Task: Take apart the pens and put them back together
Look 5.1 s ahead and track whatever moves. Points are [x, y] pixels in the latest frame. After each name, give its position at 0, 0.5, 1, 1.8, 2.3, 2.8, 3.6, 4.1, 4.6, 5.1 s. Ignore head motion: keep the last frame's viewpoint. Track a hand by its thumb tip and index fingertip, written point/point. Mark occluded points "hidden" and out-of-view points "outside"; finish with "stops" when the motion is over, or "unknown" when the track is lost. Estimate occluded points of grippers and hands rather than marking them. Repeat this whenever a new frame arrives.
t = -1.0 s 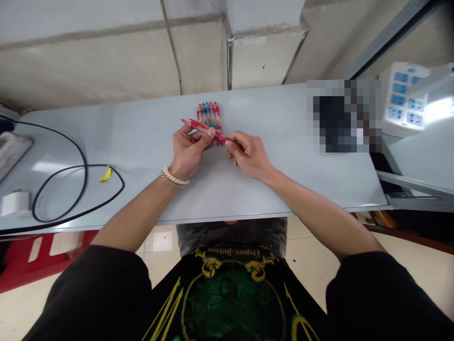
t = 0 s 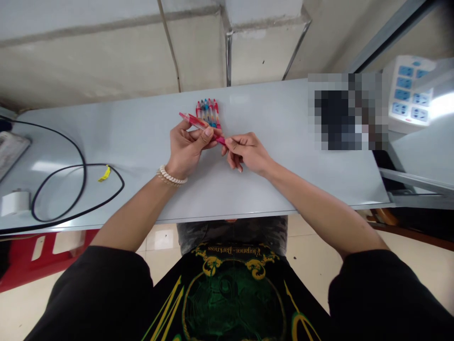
pink retractable pen: [207, 130] [206, 129] [207, 128] [189, 136] [186, 137] [188, 138] [196, 143] stops
left hand: [215, 127]/[206, 125] [215, 127]/[206, 124] [214, 124]/[207, 124] [160, 96]/[183, 134] [151, 106]/[176, 137] [151, 107]/[178, 138] [168, 105]/[183, 138] stops
right hand: [219, 134]/[224, 156] [219, 137]/[222, 152] [215, 138]/[222, 150] [211, 150]/[218, 156] [216, 154]/[219, 158] [217, 156]/[218, 159] stops

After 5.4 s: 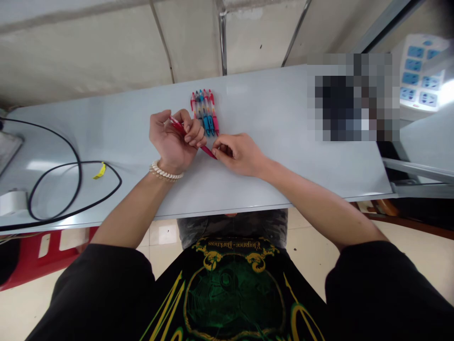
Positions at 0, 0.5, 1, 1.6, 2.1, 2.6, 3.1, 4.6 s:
pink retractable pen: [192, 136] [192, 136] [192, 138] [194, 134] [194, 125] [195, 118] stops
left hand: [161, 97]/[176, 131] [164, 94]/[179, 131] [165, 88]/[181, 131] [162, 96]/[182, 125] [172, 96]/[187, 114] [196, 104]/[195, 115] stops
right hand: [214, 152]/[215, 156] [214, 152]/[215, 157] [214, 151]/[215, 155] [206, 155]/[212, 156] [204, 141]/[209, 148] [214, 131]/[210, 139] [212, 130]/[205, 131] [213, 127]/[207, 131]

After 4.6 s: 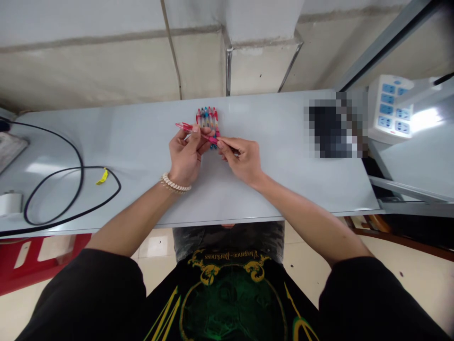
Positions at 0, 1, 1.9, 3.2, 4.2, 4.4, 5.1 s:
right hand: [217, 141]/[210, 144] [214, 147]/[211, 141] [215, 144]/[213, 142] [217, 141]/[218, 143] [214, 145]/[218, 148] stops

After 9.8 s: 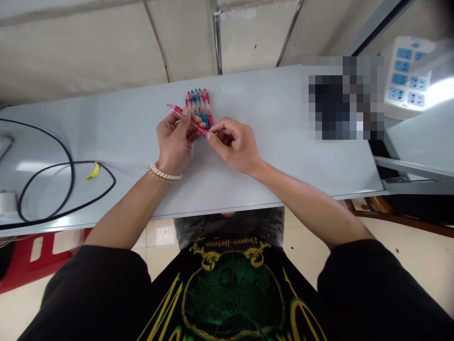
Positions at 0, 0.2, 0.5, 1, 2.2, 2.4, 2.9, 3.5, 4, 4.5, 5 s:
right hand: [201, 133]/[211, 139] [200, 133]/[210, 140] [200, 134]/[210, 140] [199, 134]/[210, 140] [202, 135]/[210, 141] [200, 136]/[209, 142] [198, 138]/[211, 143] [200, 138]/[210, 143] [199, 139]/[210, 143] [192, 140]/[210, 142] [193, 140]/[210, 143]

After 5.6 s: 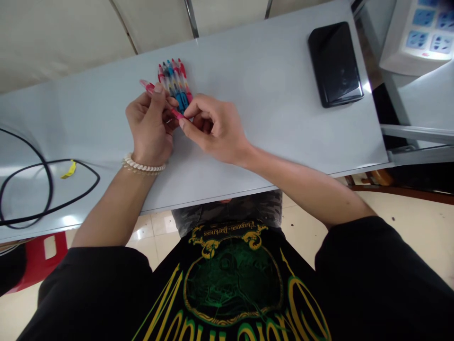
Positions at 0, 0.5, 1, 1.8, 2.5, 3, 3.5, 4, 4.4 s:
pink retractable pen: [166, 103] [165, 103] [165, 103] [164, 107] [156, 103] stops
left hand: [155, 78]/[168, 98] [147, 78]/[167, 98] [147, 75]/[167, 96] [156, 74]/[168, 100] [148, 74]/[162, 97] [140, 74]/[157, 96] [145, 79]/[161, 97] stops
right hand: [162, 122]/[189, 126] [176, 119]/[190, 127] [176, 120]/[188, 126] [176, 127]/[187, 125] [172, 117]/[186, 116] [175, 119]/[188, 120] [173, 113]/[191, 117] [176, 123]/[184, 111] [177, 114]/[190, 133]

